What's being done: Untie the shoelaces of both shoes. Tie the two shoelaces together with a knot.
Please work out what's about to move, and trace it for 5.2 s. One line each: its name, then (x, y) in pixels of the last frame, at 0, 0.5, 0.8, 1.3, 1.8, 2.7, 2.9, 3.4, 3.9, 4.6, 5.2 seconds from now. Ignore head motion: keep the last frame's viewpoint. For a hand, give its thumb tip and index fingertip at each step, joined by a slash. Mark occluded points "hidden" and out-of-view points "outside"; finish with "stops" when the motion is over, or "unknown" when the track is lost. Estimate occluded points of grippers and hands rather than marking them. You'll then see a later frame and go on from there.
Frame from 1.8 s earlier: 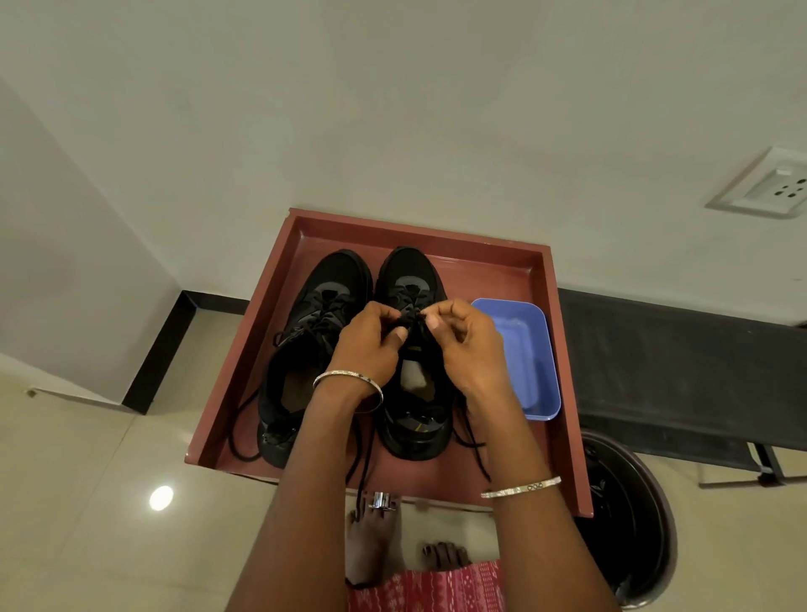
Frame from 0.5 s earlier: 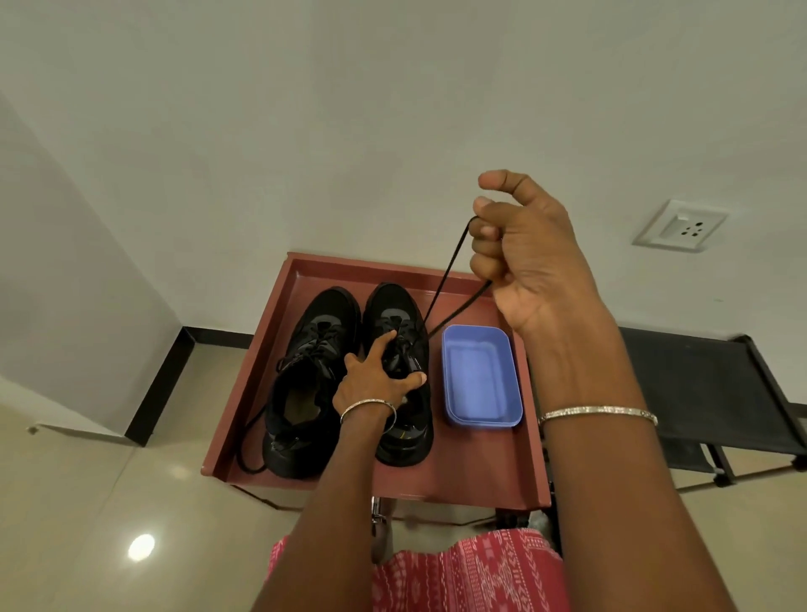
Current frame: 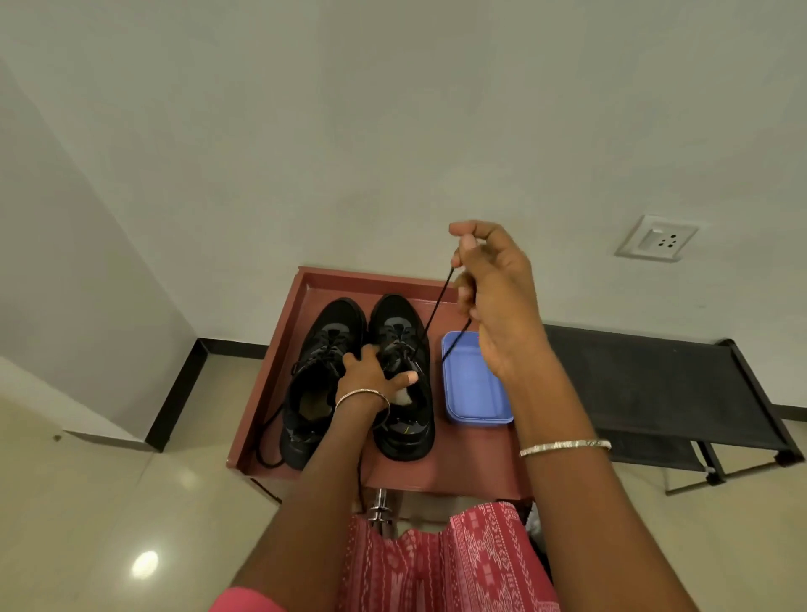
black sneaker: (401, 372) (400, 370) (399, 370) (401, 369) (401, 386) (404, 392) stops
black shoelace: (440, 299) (398, 351) (400, 280) (408, 246) (384, 248) (465, 366) (470, 369) (480, 343) (477, 320) (484, 339) (471, 336)
left hand: (415, 377)/(375, 359) (369, 277)/(380, 308) (391, 192)/(404, 227) (405, 145)/(405, 186) (373, 62)/(375, 125) (492, 121)/(441, 32) (513, 64)/(494, 54) (551, 10)/(523, 20) outside/(535, 2) (574, 48)/(560, 44) (460, 124)/(554, 103)
right hand: (467, 243)/(451, 235) (371, 386)/(424, 365) (378, 381)/(420, 366) (380, 382)/(417, 367) (398, 394)/(422, 389) (631, 26)/(547, 93) (610, 62)/(558, 77) outside outside outside/(538, 44) (526, 125)/(540, 137)

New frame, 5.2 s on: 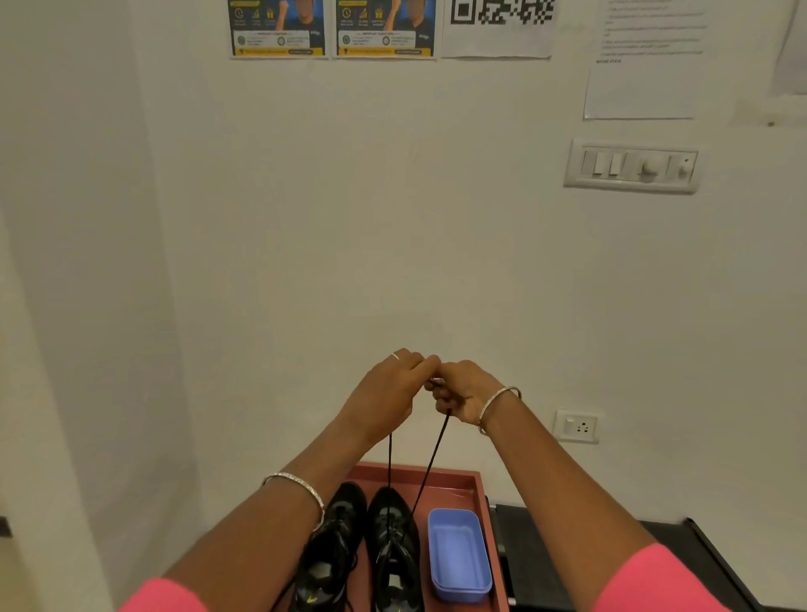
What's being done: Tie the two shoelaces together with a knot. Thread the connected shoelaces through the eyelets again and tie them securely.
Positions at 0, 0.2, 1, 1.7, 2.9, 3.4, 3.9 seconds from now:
black shoelace: (410, 461) (410, 448) (401, 429) (405, 474) (398, 546) stops
left hand: (398, 378)/(425, 373) (409, 355)/(406, 356) (296, 405)/(300, 395) (337, 438)/(312, 455) (377, 549)/(378, 541) (376, 550)/(379, 548) (372, 544)/(370, 554)
right hand: (425, 376)/(428, 381) (417, 340)/(421, 360) (524, 435)/(517, 434) (473, 467)/(486, 487) (412, 549)/(413, 555) (417, 554)/(422, 557) (416, 547)/(425, 556)

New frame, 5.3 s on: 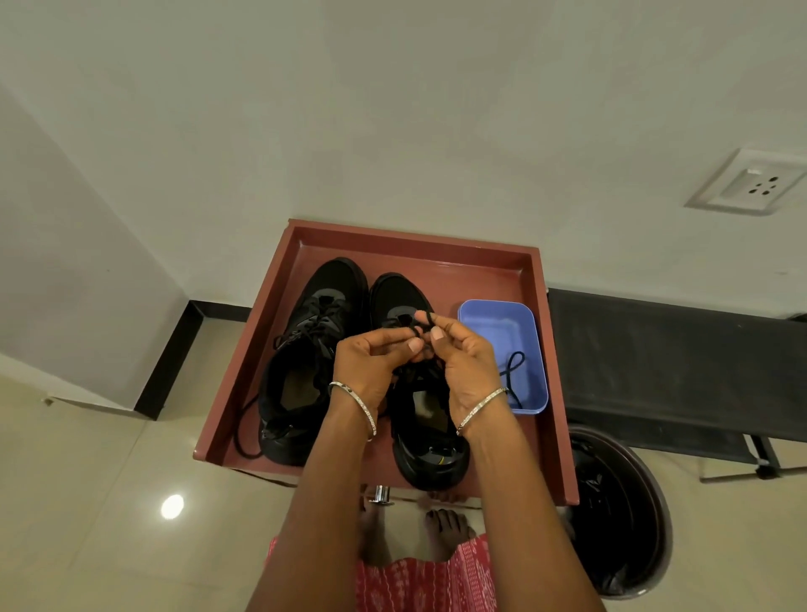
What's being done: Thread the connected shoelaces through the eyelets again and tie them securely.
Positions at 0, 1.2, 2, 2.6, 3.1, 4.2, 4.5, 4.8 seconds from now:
black sneaker: (419, 379) (419, 379) (419, 379) (419, 379) (419, 379) (416, 367) (410, 361) (410, 361)
black sneaker: (310, 356) (310, 356) (310, 356) (310, 356) (310, 356) (312, 351) (314, 357) (340, 375)
black shoelace: (424, 328) (424, 338) (415, 347) (420, 358) (416, 360) (416, 331) stops
left hand: (419, 345)/(416, 332) (412, 348)/(417, 345) (411, 338)/(415, 345) (385, 335)/(381, 345) (379, 337)/(379, 336) (292, 349)/(294, 339) (279, 369)/(278, 342) (331, 402)/(318, 370)
right hand: (431, 332)/(418, 317) (425, 330)/(416, 334) (419, 350)/(421, 333) (457, 372)/(450, 378) (442, 373)/(439, 380) (379, 354)/(374, 351) (316, 359)/(330, 334) (369, 342)/(379, 361)

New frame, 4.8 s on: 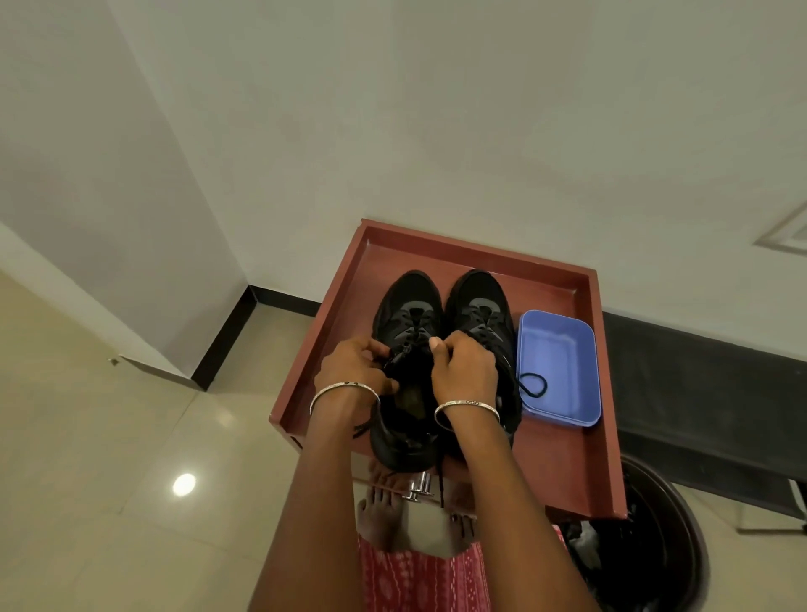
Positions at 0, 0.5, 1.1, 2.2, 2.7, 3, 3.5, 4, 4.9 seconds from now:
black shoelace: (411, 331) (410, 339) (414, 338) (418, 332) (415, 332) (418, 337) (423, 326) (461, 328) (519, 167)
left hand: (397, 387)/(389, 355) (388, 338)/(399, 341) (394, 351)/(401, 336) (395, 331)/(403, 329) (398, 333)/(397, 336) (405, 361)/(386, 350) (384, 356)/(377, 345) (431, 359)/(400, 331) (440, 380)/(404, 332)
right hand: (438, 336)/(444, 355) (426, 344)/(419, 342) (435, 346)/(426, 339) (436, 338)/(432, 340) (433, 337)/(430, 336) (439, 347)/(430, 338) (441, 320)/(439, 324) (522, 228)/(505, 222) outside

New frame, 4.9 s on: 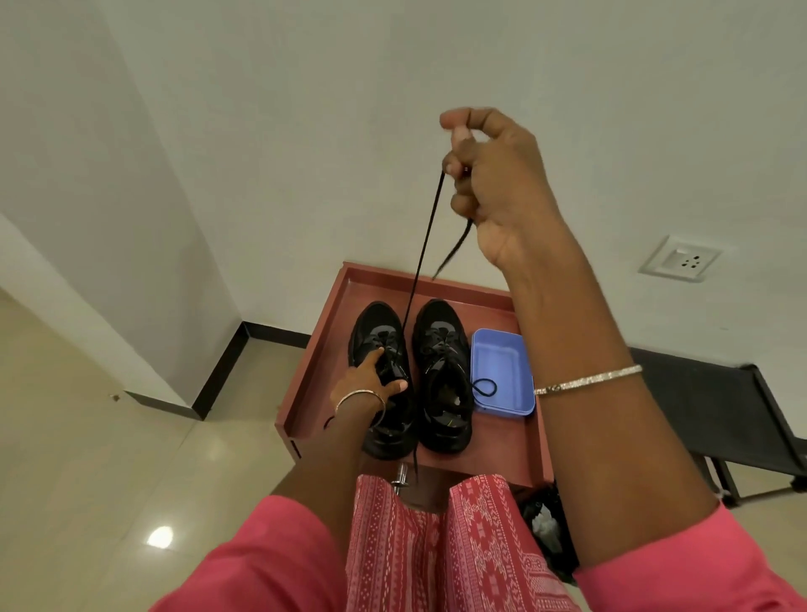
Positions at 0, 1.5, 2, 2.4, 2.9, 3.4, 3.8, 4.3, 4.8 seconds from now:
black shoelace: (425, 246) (369, 242) (367, 218) (368, 238) (398, 293) (420, 297) (414, 297) (417, 286) (426, 297)
left hand: (407, 383)/(380, 349) (367, 118)/(359, 164) (358, 63)/(352, 102) (383, 50)/(364, 93) (437, 82)/(442, 125) (432, 99)/(440, 80) (421, 53)/(420, 52) (438, 41)/(435, 36) (453, 69)/(460, 65)
right hand: (463, 144)/(443, 127) (368, 387)/(399, 368) (371, 387)/(399, 367) (398, 375)/(398, 367) (477, 223)/(466, 226) (512, 68)/(497, 82) (480, 56)/(486, 69) (455, 53)/(466, 56) (479, 86)/(470, 94)

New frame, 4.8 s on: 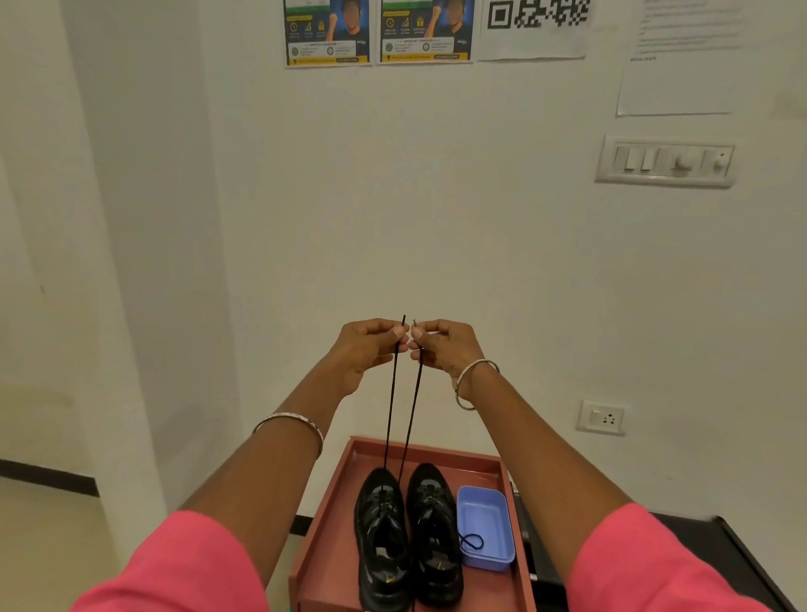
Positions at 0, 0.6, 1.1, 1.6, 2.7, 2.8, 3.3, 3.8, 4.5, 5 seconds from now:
black shoelace: (400, 423) (403, 425) (402, 441) (401, 411) (403, 429) (401, 430) (384, 508) stops
left hand: (402, 331)/(406, 329) (416, 338)/(412, 339) (392, 368)/(419, 361) (404, 337)/(407, 335) (380, 408)/(371, 398) (378, 404)/(366, 404) (251, 502)/(238, 515) (371, 513)/(373, 507) (372, 514)/(369, 516) (374, 514)/(377, 513)
right hand: (414, 334)/(412, 336) (418, 329)/(411, 342) (425, 370)/(426, 364) (411, 324)/(414, 340) (426, 434)/(440, 430) (422, 428)/(440, 434) (529, 541)/(540, 556) (416, 520)/(418, 507) (415, 539)/(412, 523) (405, 517)/(398, 510)

